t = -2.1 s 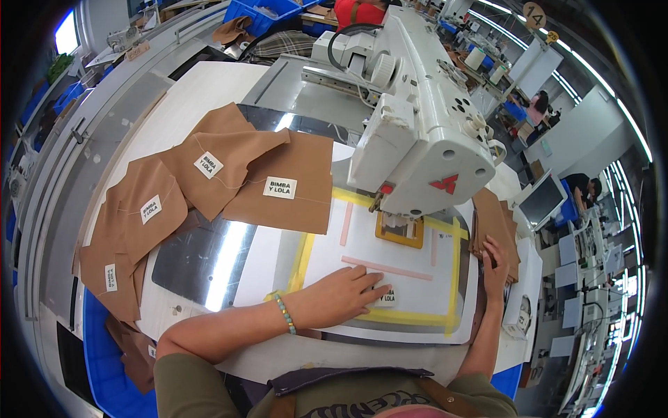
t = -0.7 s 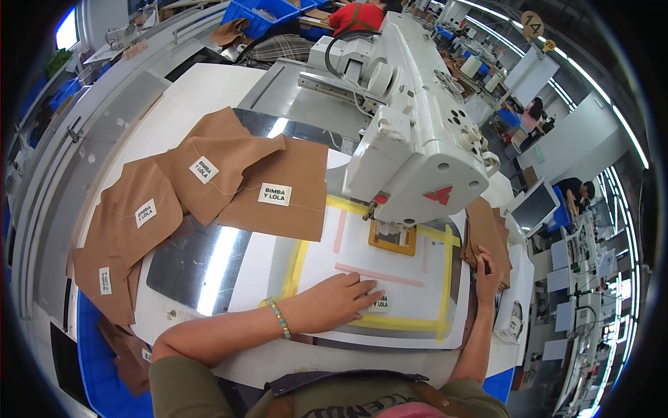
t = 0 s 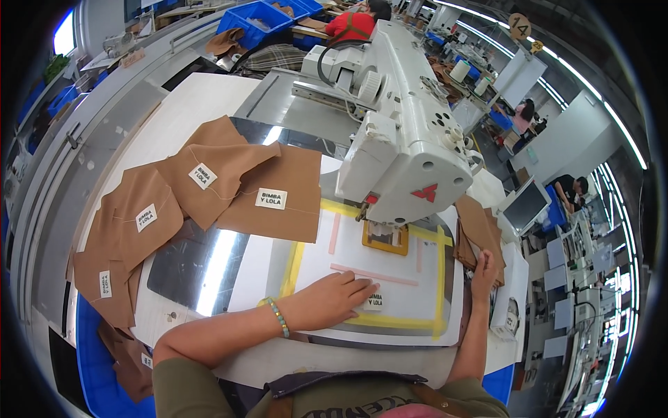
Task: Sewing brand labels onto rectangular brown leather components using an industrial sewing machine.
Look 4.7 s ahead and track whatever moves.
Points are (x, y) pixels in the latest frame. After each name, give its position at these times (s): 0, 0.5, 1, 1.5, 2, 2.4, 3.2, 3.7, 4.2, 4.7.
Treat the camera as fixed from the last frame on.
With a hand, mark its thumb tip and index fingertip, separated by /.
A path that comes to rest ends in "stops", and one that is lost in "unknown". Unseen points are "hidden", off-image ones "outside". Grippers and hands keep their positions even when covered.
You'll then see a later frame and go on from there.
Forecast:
brown leather rectangle: (479, 230) (479, 230) (479, 230) (479, 230) (481, 225) (454, 237) (368, 244) (376, 249) stops
left hand: (351, 316)/(375, 285) (349, 308)/(372, 279) (334, 291)/(350, 274) (325, 285)/(333, 281) (335, 285)/(346, 277) (357, 303)/(373, 286) (313, 257)/(335, 248) (319, 281)/(335, 255) (320, 280)/(335, 249) (320, 279)/(332, 251)
right hand: (482, 254)/(481, 253) (471, 253)/(471, 249) (457, 254)/(464, 242) (461, 253)/(461, 244) (477, 244)/(474, 239) (419, 263)/(415, 253) (406, 295)/(411, 267) (401, 297)/(404, 266) (400, 297)/(401, 268) (408, 294)/(409, 267)

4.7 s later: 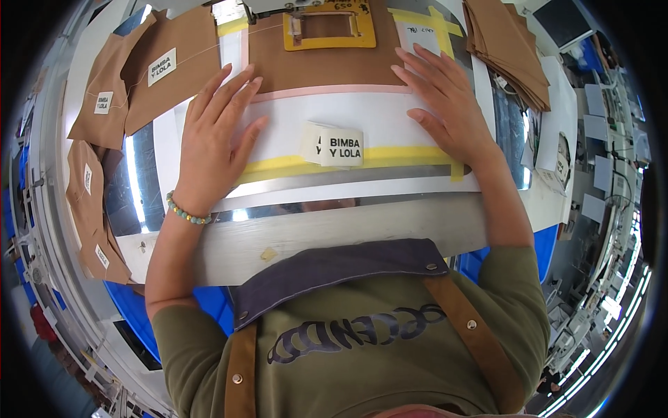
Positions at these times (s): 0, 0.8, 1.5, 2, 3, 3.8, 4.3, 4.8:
left hand: (261, 122)/(260, 81) (256, 130)/(260, 85) (279, 126)/(281, 83) (278, 134)/(278, 89) (276, 136)/(273, 88) (272, 137)/(272, 86) (271, 136)/(271, 87) (288, 155)/(301, 108)
right hand: (405, 111)/(394, 69) (400, 118)/(389, 84) (403, 91)/(392, 46) (404, 93)/(394, 48) (409, 120)/(394, 73) (403, 129)/(394, 78) (404, 132)/(393, 78) (403, 122)/(390, 71)

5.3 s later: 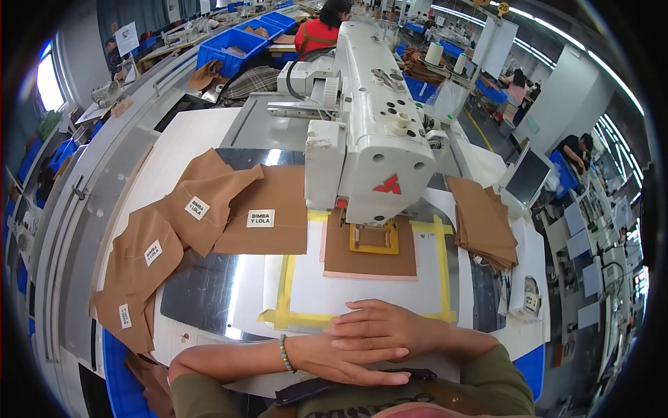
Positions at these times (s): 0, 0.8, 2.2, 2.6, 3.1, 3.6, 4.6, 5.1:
left hand: (376, 367)/(406, 376) (368, 374)/(396, 374) (359, 374)/(387, 376) (364, 373)/(393, 373) (363, 375)/(389, 370) (375, 375)/(401, 369) (378, 390)/(405, 377) (360, 322)/(370, 291)
right hand: (363, 357)/(335, 346) (360, 356)/(343, 350) (355, 357)/(345, 346) (356, 354)/(350, 346) (357, 358)/(350, 344) (354, 364)/(327, 342) (423, 326)/(412, 315) (405, 317)/(406, 302)

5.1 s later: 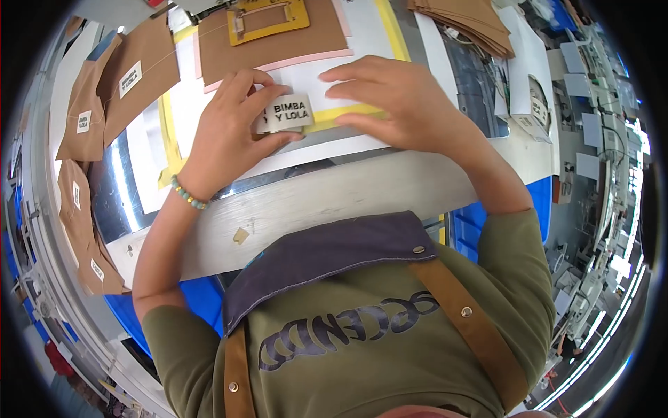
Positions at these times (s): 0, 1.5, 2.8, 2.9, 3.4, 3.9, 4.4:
white BIMBA Y LOLA label: (289, 112) (262, 20) (258, 18) (259, 18) (259, 18) (255, 9) (265, 1)
left hand: (288, 136)/(283, 89) (261, 75)/(258, 31) (232, 63)/(228, 33) (231, 66)/(228, 34) (230, 70)/(228, 34) (217, 73)/(216, 42) (204, 73)/(207, 40)
right hand: (346, 113)/(342, 91) (300, 46)/(293, 28) (280, 52)/(262, 32) (278, 51)/(261, 33) (278, 50)/(262, 33) (275, 36)/(261, 24) (275, 38)/(263, 19)

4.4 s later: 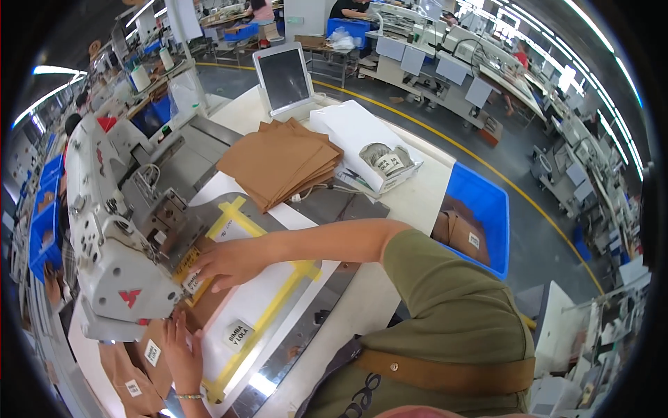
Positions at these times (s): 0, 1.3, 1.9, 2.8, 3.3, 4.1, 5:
white BIMBA Y LOLA label: (193, 281) (185, 307) stops
left hand: (196, 334)/(180, 312) (221, 319)/(203, 298) stops
right hand: (217, 292)/(201, 282) (234, 295)/(211, 288) unknown

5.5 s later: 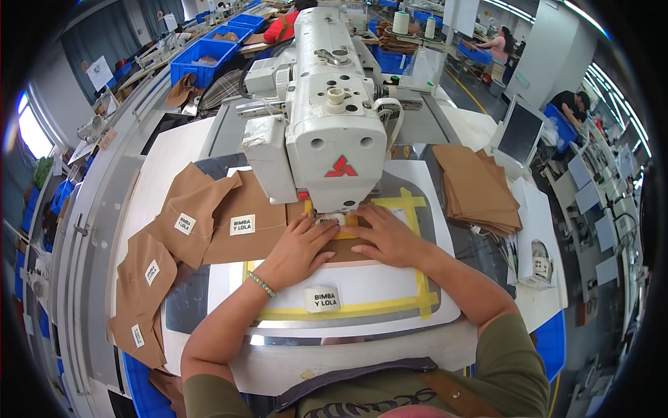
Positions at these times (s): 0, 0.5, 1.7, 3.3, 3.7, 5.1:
left hand: (331, 255)/(337, 227) (331, 255)/(337, 227) (319, 241)/(327, 219) (292, 227)/(288, 204) (277, 231)/(279, 203) (248, 374)/(244, 384)
right hand: (355, 252)/(346, 231) (358, 251)/(347, 231) (408, 405)/(384, 417) (434, 256)/(427, 249) (495, 207)/(492, 198) (469, 170)/(468, 166)

